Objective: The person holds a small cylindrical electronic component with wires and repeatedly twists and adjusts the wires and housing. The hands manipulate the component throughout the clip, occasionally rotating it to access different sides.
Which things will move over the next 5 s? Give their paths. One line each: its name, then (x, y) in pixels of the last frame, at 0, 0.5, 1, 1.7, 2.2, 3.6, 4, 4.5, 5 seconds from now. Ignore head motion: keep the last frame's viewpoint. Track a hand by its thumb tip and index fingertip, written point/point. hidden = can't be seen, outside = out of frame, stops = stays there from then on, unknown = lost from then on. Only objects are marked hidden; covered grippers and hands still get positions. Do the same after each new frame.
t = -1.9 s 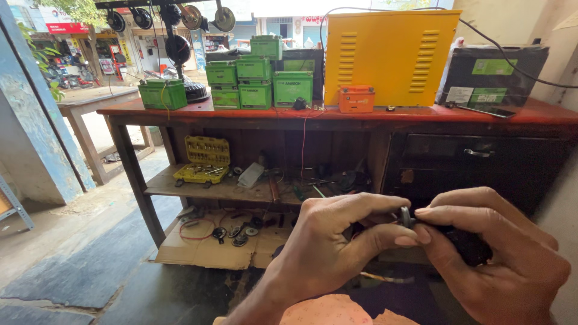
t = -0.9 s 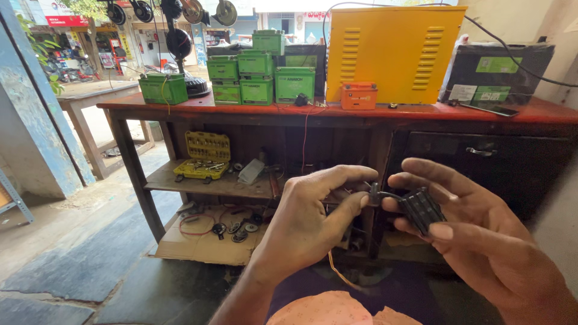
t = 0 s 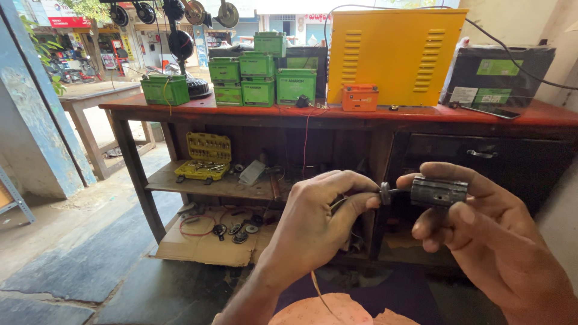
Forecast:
black cylindrical component with wires: (438, 193) (511, 158) (494, 170) (480, 180) (464, 196) (459, 237) (463, 233) (447, 224) (466, 235)
left hand: (380, 197)/(378, 190) (342, 190)/(341, 193) (329, 230)/(300, 247) (395, 226)/(385, 181) (399, 218)/(395, 197) (411, 237)/(405, 192) (400, 220)/(398, 186) (392, 213)/(393, 182) (395, 212)/(381, 158)
right hand: (457, 203)/(429, 171) (559, 155)/(502, 140) (547, 160)/(476, 150) (523, 177)/(466, 160) (485, 207)/(448, 177) (418, 216)/(427, 201) (423, 211)/(432, 199) (418, 226)/(412, 220) (424, 210)/(435, 200)

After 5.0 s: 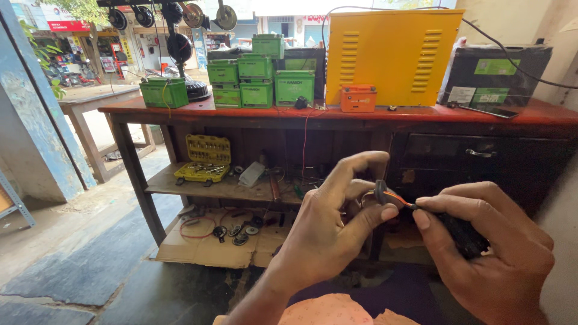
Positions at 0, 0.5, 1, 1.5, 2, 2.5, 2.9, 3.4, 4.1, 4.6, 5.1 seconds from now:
black cylindrical component with wires: (463, 235) (461, 234) (454, 236) (447, 239) (441, 232) (454, 234) (454, 235) (452, 239) (451, 240) (453, 237) (454, 236)
left hand: (393, 212)/(379, 158) (398, 223)/(396, 184) (402, 223)/(400, 189) (398, 221)/(397, 189) (396, 224)/(397, 192) (399, 226)/(406, 188) (393, 230)/(399, 186) (390, 216)/(398, 192) (390, 213)/(401, 194) (392, 216)/(400, 194) (396, 216)/(397, 205)
right hand: (422, 209)/(432, 200) (420, 208)/(430, 198) (416, 213)/(424, 201) (413, 219)/(416, 205) (409, 216)/(411, 203) (411, 216)/(421, 205) (413, 215)/(424, 203) (409, 218)/(416, 206) (411, 219)/(416, 210) (410, 219)/(416, 207) (410, 214)/(418, 206)

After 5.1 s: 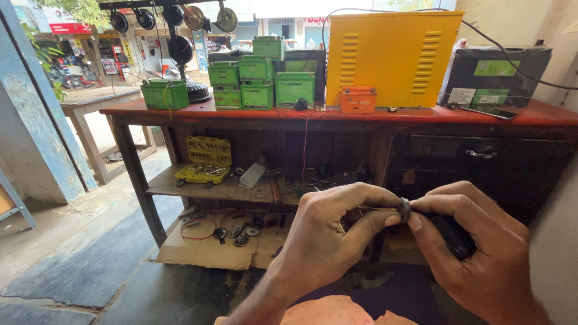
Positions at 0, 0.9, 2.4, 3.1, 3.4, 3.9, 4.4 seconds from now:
black cylindrical component with wires: (454, 237) (452, 238) (458, 235) (453, 239) (457, 239) (459, 249) (464, 253)
left hand: (397, 217)/(397, 206) (398, 221)/(400, 204) (402, 232)/(407, 208) (399, 227)/(398, 200) (396, 227)/(401, 201) (401, 239)/(403, 210) (401, 248)/(409, 221)
right hand: (411, 215)/(418, 207) (411, 217)/(415, 209) (417, 231)/(415, 225) (407, 224)/(417, 210) (413, 218)/(422, 210) (416, 225)/(423, 217) (419, 232)/(430, 227)

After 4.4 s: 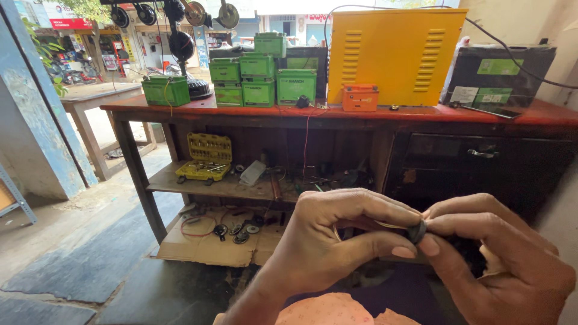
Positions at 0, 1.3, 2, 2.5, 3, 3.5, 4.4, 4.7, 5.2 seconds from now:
black cylindrical component with wires: (466, 253) (419, 271) (384, 254) (400, 253) (414, 232) (457, 236) (465, 246) (467, 244) (433, 222)
left hand: (403, 247)/(411, 220) (396, 226)/(407, 222) (393, 214)/(401, 209) (395, 209)/(395, 202) (391, 199)/(387, 194) (394, 203)/(394, 196) (404, 229)/(413, 206) (402, 224)/(417, 202) (393, 212)/(402, 197)
right hand: (421, 232)/(432, 226) (414, 239)/(419, 219) (408, 243)/(417, 220) (393, 251)/(414, 198) (411, 239)/(427, 200) (431, 220)/(445, 204) (426, 221)/(436, 214) (426, 218)/(436, 215) (413, 235)/(424, 189)

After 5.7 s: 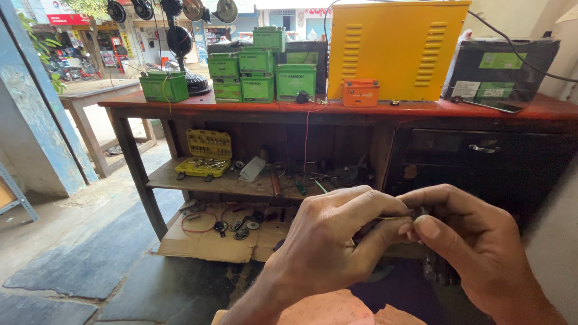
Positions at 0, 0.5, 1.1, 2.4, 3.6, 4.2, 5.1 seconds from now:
black cylindrical component with wires: (439, 265) (401, 266) (394, 256) (435, 206) (439, 209) (433, 214) (389, 236)
left hand: (408, 229)/(406, 214) (410, 228)/(399, 222) (401, 215)/(395, 215) (343, 181)/(320, 134) (360, 201)/(368, 172) (398, 212)/(398, 185) (375, 188)/(372, 161)
right hand: (424, 221)/(407, 204) (423, 236)/(414, 222) (422, 234)/(408, 222) (423, 224)/(437, 176) (423, 228)/(441, 182) (417, 232)/(431, 184) (398, 245)/(396, 213)

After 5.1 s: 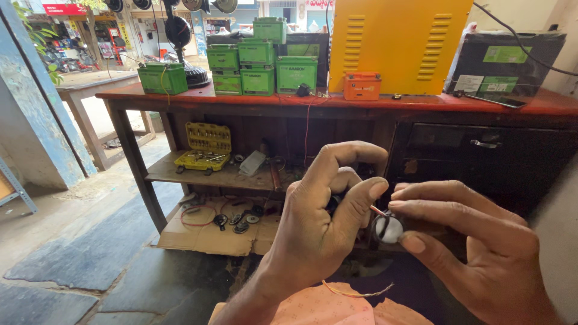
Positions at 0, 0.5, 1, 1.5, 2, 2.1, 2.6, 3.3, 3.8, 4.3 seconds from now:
black cylindrical component with wires: (390, 231) (374, 263) (384, 261) (384, 264) (373, 257) (380, 247) (415, 225) (412, 212) (449, 203) (413, 189)
left hand: (377, 182)/(374, 155) (392, 193)/(378, 149) (401, 205)/(386, 147) (396, 205)/(378, 149) (383, 185)/(378, 157) (384, 188)/(381, 167) (402, 209)/(396, 185) (423, 240)/(419, 201) (415, 202)/(416, 193) (403, 185)/(412, 172)
right hand: (400, 240)/(397, 208) (394, 245)/(402, 215) (397, 242)/(406, 227) (403, 243)/(411, 233) (376, 283)/(381, 217) (386, 272)/(394, 215) (421, 243)/(431, 196) (414, 239)/(427, 188) (441, 218)/(458, 179) (426, 215)/(475, 159)

